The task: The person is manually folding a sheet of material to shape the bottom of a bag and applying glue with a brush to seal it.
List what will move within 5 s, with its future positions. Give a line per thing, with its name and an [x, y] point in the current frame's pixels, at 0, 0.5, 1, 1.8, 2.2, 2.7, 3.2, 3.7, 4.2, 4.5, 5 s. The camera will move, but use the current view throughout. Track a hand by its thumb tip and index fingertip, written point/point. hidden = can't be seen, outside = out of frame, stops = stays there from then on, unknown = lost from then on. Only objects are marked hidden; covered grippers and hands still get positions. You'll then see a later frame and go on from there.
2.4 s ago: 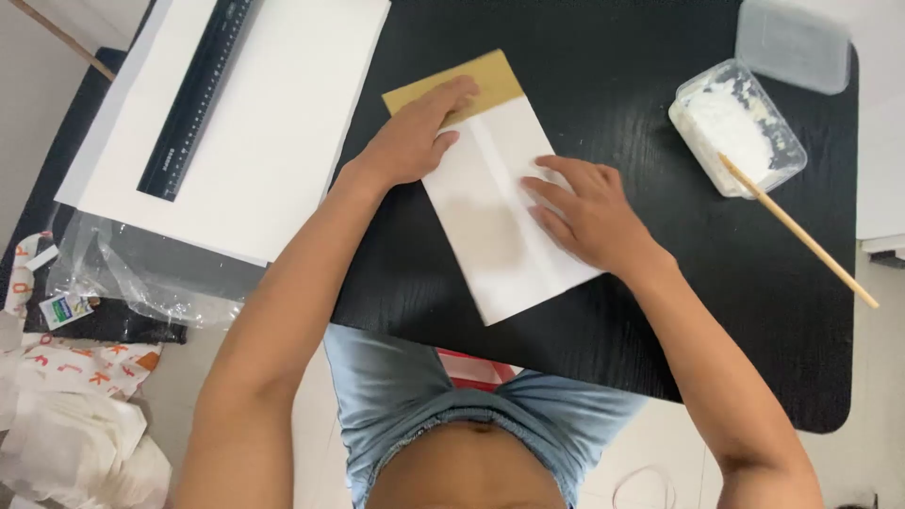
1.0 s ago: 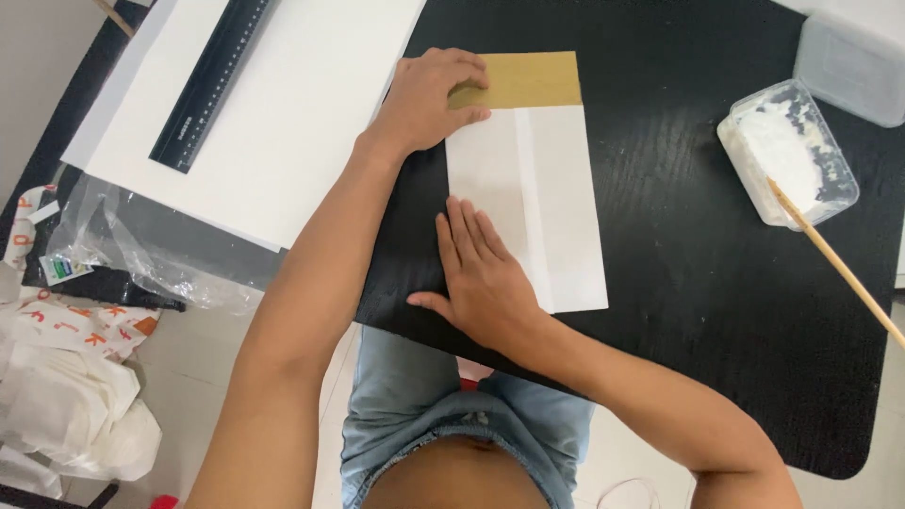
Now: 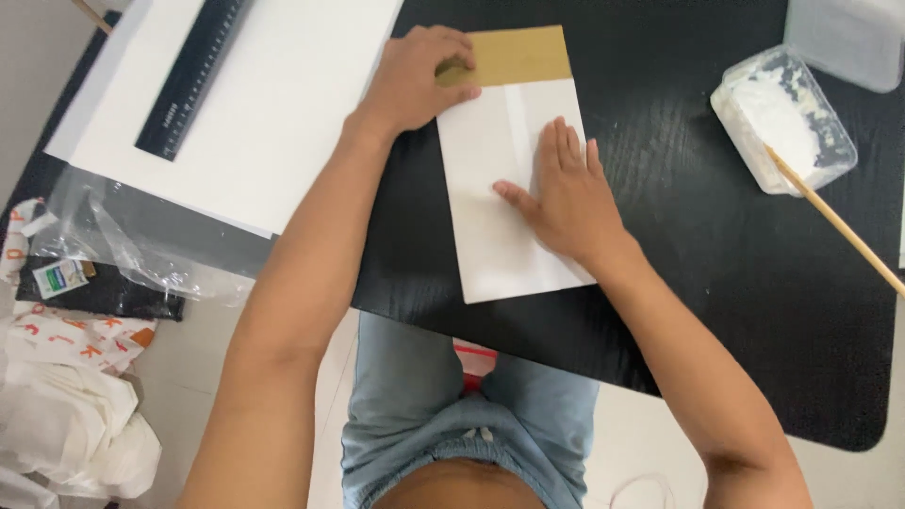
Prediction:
right hand: [498, 186]/[552, 124] [544, 283]/[595, 217] [585, 304]/[615, 256] [490, 174]/[508, 113] [496, 278]/[509, 200] [462, 148]/[485, 84] [482, 311]/[512, 222] [509, 381]/[528, 297] [460, 301]/[467, 265] [407, 282]/[440, 214] [430, 353]/[455, 288]

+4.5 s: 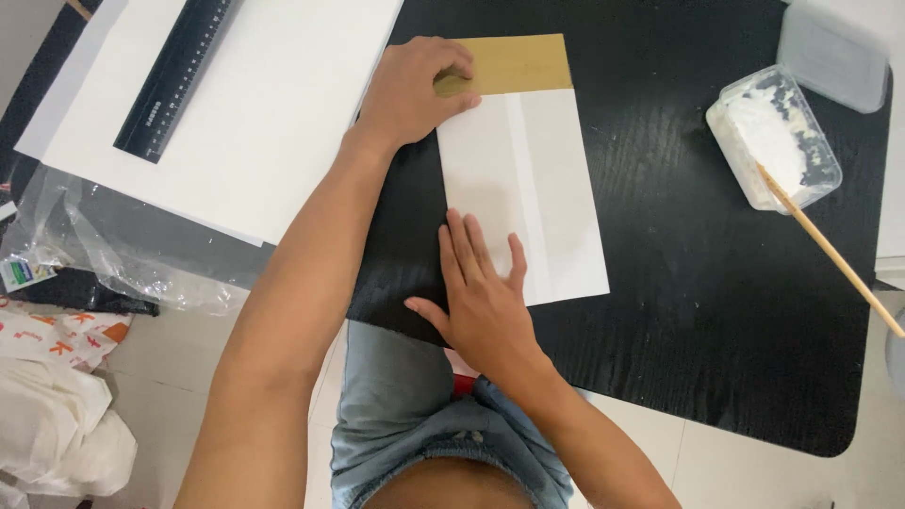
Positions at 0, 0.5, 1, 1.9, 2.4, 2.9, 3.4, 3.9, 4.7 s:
left hand: [476, 97]/[469, 78] [475, 97]/[468, 79] [477, 99]/[470, 81] [478, 96]/[469, 81] [476, 94]/[469, 81] [478, 97]/[470, 82] [479, 96]/[473, 80] [492, 120]/[492, 97] [436, 231]/[458, 233]
right hand: [406, 297]/[441, 228] [429, 370]/[455, 305] [511, 250]/[568, 191] [503, 389]/[509, 341] [493, 369]/[519, 307] [470, 350]/[497, 306] [460, 350]/[488, 286] [461, 334]/[486, 288] [459, 327]/[484, 283]

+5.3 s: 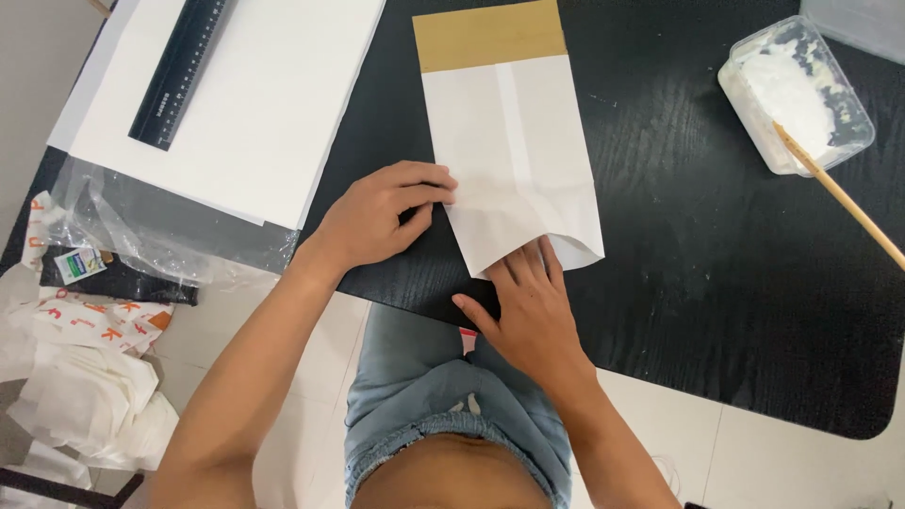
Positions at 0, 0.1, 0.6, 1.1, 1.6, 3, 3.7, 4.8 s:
left hand: [429, 202]/[452, 200] [428, 202]/[452, 203] [498, 179]/[533, 194] [498, 183]/[532, 198] [425, 192]/[445, 209] [455, 189]/[457, 191] [447, 186]/[451, 181] [450, 183]/[451, 189]
right hand: [450, 297]/[483, 261] [456, 294]/[486, 256] [461, 298]/[483, 258] [461, 296]/[484, 264] [461, 288]/[487, 244] [469, 247]/[507, 198] [583, 196]/[571, 169] [473, 242]/[462, 203]

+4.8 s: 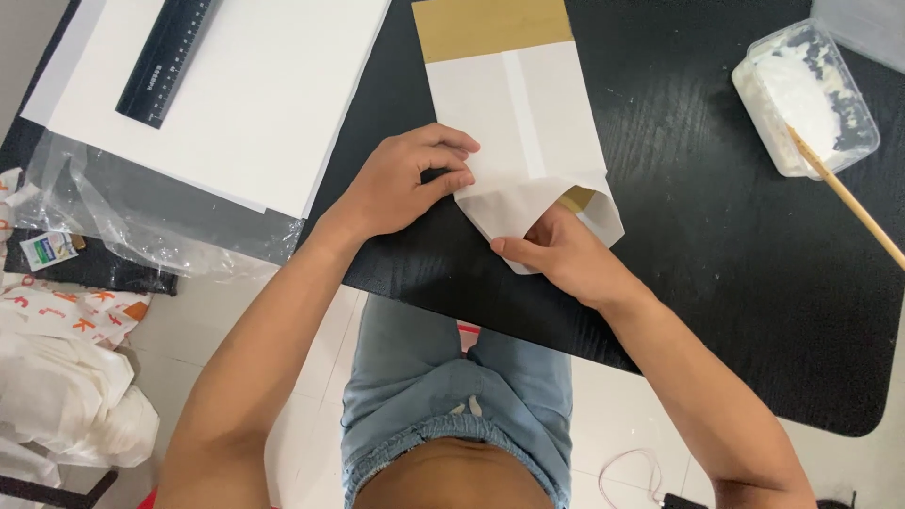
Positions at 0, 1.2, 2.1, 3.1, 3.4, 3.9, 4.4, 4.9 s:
white paper bag with a brown top band: [518, 131] [521, 134] [525, 135] [517, 131] [518, 129] [517, 117] [529, 104] [522, 99]
left hand: [470, 174]/[470, 181] [477, 192]/[473, 193] [487, 203]/[485, 208] [481, 193]/[475, 195] [475, 183]/[474, 186] [469, 160]/[470, 164] [483, 144]/[489, 152] [488, 154]/[496, 154]
right hand: [494, 237]/[481, 196] [508, 260]/[495, 207] [519, 274]/[515, 257] [519, 263]/[510, 210] [616, 209]/[611, 175] [613, 185]/[599, 151] [623, 176]/[613, 164] [513, 188]/[527, 175]

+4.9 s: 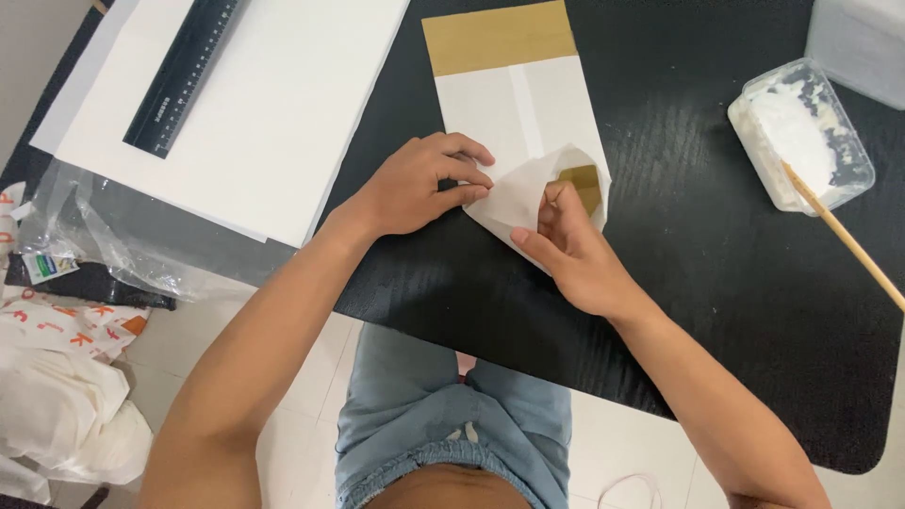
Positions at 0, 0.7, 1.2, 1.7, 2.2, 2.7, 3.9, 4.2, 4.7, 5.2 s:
left hand: [487, 189]/[494, 189] [489, 190]/[497, 190] [513, 188]/[521, 177] [510, 182]/[521, 175] [538, 174]/[546, 165] [489, 186]/[498, 192] [472, 172]/[478, 171] [473, 166]/[479, 163] stops
right hand: [512, 225]/[525, 213] [531, 220]/[545, 190] [522, 229]/[521, 176] [526, 222]/[531, 162] [531, 221]/[539, 167] [506, 233]/[499, 195] [624, 193]/[604, 161] [620, 208]/[601, 176] [581, 257]/[561, 247] [575, 274]/[552, 270]

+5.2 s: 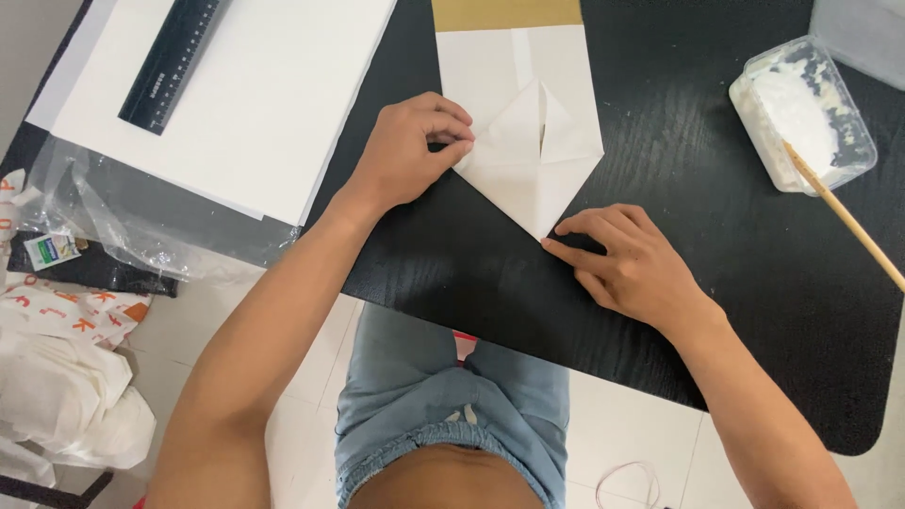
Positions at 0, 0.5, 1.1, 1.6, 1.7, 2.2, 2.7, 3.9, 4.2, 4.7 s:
white paper bag with a brown top band: [519, 105] [517, 110] [518, 108] [519, 107] [519, 108] [518, 123] stops
left hand: [465, 143]/[473, 137] [465, 145]/[471, 137] [468, 143]/[472, 144] [468, 143]/[471, 147] [469, 142]/[470, 148] [460, 162]/[461, 161] [556, 166]/[599, 132] [524, 115]/[545, 82] [463, 158]/[470, 159] [468, 156]/[464, 167]
right hand: [571, 253]/[548, 250] [467, 216]/[465, 176] [517, 258]/[523, 219] [562, 250]/[552, 221] [604, 192]/[594, 164] [584, 158]/[581, 154] [593, 168]/[586, 161] [595, 164]/[591, 158] [589, 163]/[593, 160] [553, 93]/[546, 90]

